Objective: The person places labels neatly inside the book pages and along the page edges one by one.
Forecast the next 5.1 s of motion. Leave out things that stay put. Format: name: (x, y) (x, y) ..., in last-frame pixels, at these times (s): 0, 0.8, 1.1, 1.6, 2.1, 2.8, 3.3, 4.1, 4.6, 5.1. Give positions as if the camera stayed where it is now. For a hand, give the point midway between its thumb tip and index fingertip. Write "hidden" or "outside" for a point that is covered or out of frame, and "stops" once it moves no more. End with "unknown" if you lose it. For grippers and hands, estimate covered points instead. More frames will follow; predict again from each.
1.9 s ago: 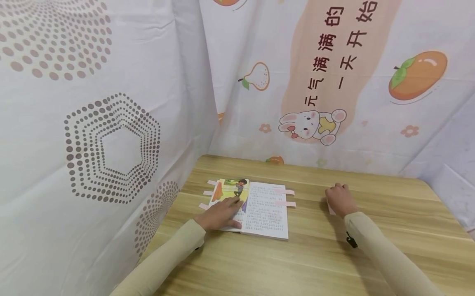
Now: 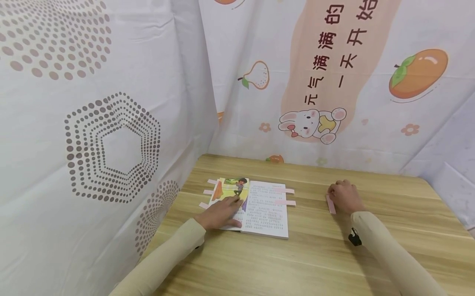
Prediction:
pink sticky label: (330, 197) (324, 195) (322, 196) (319, 196) (313, 198) (305, 200) (298, 204) (285, 211) (283, 215) (282, 216)
right hand: (330, 195) (322, 197) (320, 198) (317, 198) (310, 198) (303, 201) (296, 205) (286, 215) (283, 219) (283, 221)

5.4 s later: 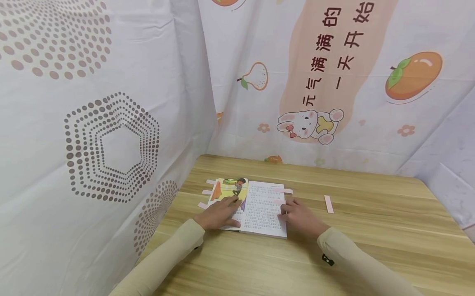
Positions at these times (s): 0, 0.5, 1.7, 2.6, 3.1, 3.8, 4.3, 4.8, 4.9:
left hand: (239, 215) (239, 215) (248, 221) (254, 228) (254, 228) (251, 221) (249, 205) (250, 213) (249, 215)
right hand: (281, 220) (282, 220) (283, 221) (315, 205) (322, 210) (325, 211) (328, 211) stops

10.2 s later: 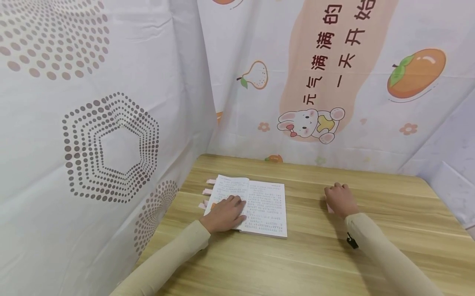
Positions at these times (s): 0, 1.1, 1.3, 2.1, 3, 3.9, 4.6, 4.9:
pink sticky label: hidden (328, 198) (328, 198) (325, 192) (313, 192) (295, 189) (282, 188) (279, 188)
right hand: (329, 199) (331, 196) (331, 195) (325, 192) (310, 193) (293, 190) (283, 189) (280, 189)

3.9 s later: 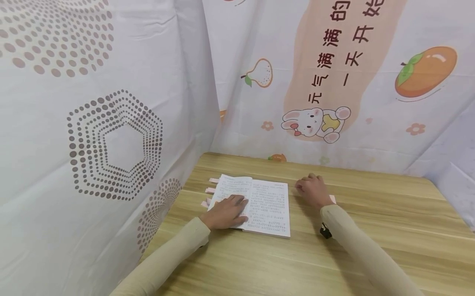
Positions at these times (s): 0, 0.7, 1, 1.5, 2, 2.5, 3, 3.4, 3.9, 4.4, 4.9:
pink sticky label: (299, 189) (286, 188) (282, 188) (282, 190) (281, 190) (280, 190) (280, 190) (285, 190) (289, 191) stops
right hand: (297, 189) (286, 189) (284, 189) (283, 192) (283, 192) (283, 193) (284, 195) (291, 198) (311, 201) (327, 207) (333, 212)

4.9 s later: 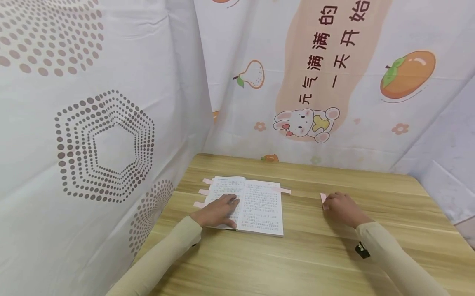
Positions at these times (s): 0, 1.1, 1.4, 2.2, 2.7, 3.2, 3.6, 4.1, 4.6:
right hand: (325, 211) (327, 211) (326, 210) (323, 203) (323, 200) (327, 203) (325, 199) stops

